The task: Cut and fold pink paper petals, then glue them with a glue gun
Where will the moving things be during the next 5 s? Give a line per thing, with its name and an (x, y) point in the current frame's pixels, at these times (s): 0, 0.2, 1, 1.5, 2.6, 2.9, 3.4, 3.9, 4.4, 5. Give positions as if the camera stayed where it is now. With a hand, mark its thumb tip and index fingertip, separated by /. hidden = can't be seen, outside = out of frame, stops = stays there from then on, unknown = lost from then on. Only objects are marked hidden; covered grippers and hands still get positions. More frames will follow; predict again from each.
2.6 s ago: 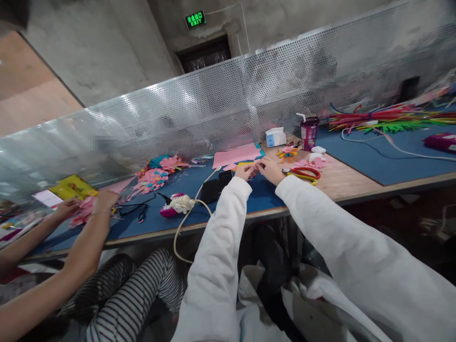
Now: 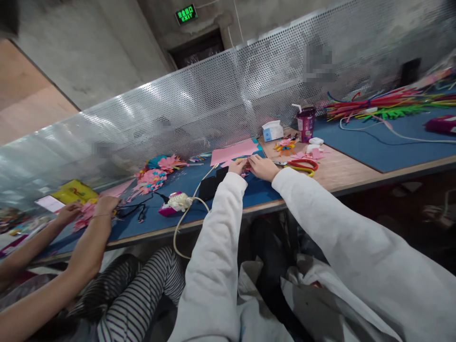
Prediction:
small pink paper piece: (247, 164) (248, 164) (252, 163) (251, 164) (252, 164) (254, 164) (254, 164) (254, 157) stops
left hand: (247, 159)/(249, 162) (249, 159)/(249, 163) (255, 160)/(252, 163) (257, 163)/(252, 164) (255, 164)/(253, 165) (256, 165)/(254, 166) (256, 166)/(254, 167) (231, 161)/(233, 162) (235, 165)/(231, 170) (228, 164)/(234, 162)
right hand: (250, 168)/(248, 161) (251, 168)/(248, 162) (253, 161)/(253, 162) (254, 163)/(253, 164) (250, 160)/(253, 162) (251, 160)/(254, 163) (253, 160)/(254, 164) (258, 163)/(260, 162) (257, 168)/(260, 165) (263, 164)/(261, 163)

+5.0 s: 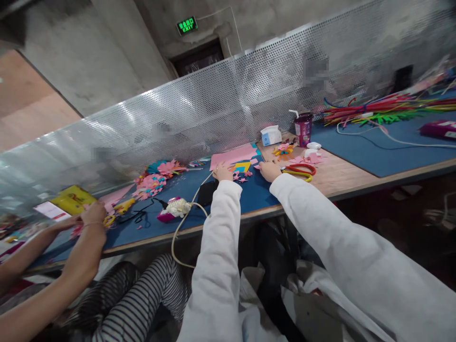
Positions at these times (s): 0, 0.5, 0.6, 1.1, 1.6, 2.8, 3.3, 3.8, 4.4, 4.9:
left hand: (227, 169)/(234, 166) (228, 170)/(229, 165) (230, 167)/(234, 166) (235, 173)/(246, 161) (243, 167)/(243, 159) (254, 163)/(253, 166) (245, 161)/(245, 162) (247, 162)/(249, 163) (244, 162)/(248, 162) (243, 161)/(249, 162)
right hand: (262, 168)/(260, 167) (263, 168)/(260, 162) (262, 168)/(260, 162) (262, 164)/(258, 162) (256, 162)/(252, 160) (250, 159)/(253, 164) (256, 161)/(250, 159) (249, 166)/(253, 166) (248, 170)/(255, 167) (248, 170)/(255, 161)

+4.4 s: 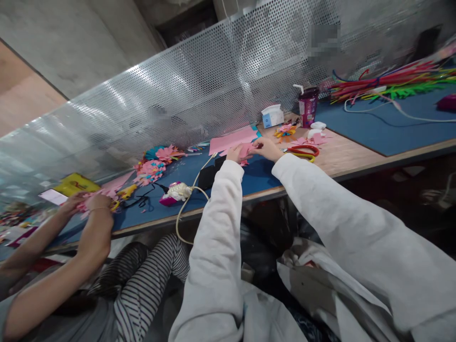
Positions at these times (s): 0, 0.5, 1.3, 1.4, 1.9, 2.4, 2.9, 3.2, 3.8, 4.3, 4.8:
left hand: (243, 145)/(247, 145) (242, 144)/(249, 145) (250, 150)/(251, 149) (251, 149)/(250, 149) (248, 144)/(244, 149) (249, 146)/(242, 153) (249, 145)/(243, 152) (249, 145)/(245, 151) (248, 145)/(246, 147) stops
right hand: (247, 153)/(254, 149) (247, 153)/(254, 143) (247, 152)/(253, 147) (247, 153)/(252, 147) (247, 147)/(251, 147) (248, 145)/(252, 147) (247, 145)/(253, 148) (247, 144)/(253, 148) (250, 141)/(251, 144) (250, 141)/(252, 143) (252, 138)/(254, 143)

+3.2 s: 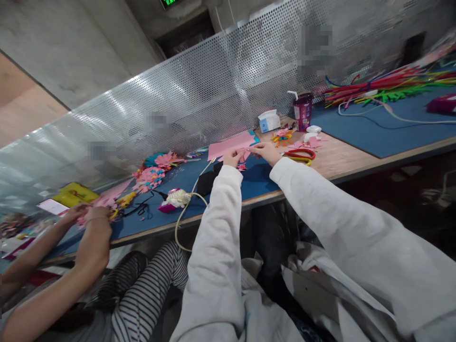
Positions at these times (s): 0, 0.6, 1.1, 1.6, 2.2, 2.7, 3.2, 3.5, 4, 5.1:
right hand: (245, 149)/(251, 153) (247, 147)/(249, 149) (248, 146)/(250, 148) (249, 143)/(252, 148) (246, 148)/(250, 152) (243, 154)/(249, 157) (243, 160)/(247, 162) (242, 164)/(246, 165) (241, 162)/(249, 163) (247, 149)/(251, 152)

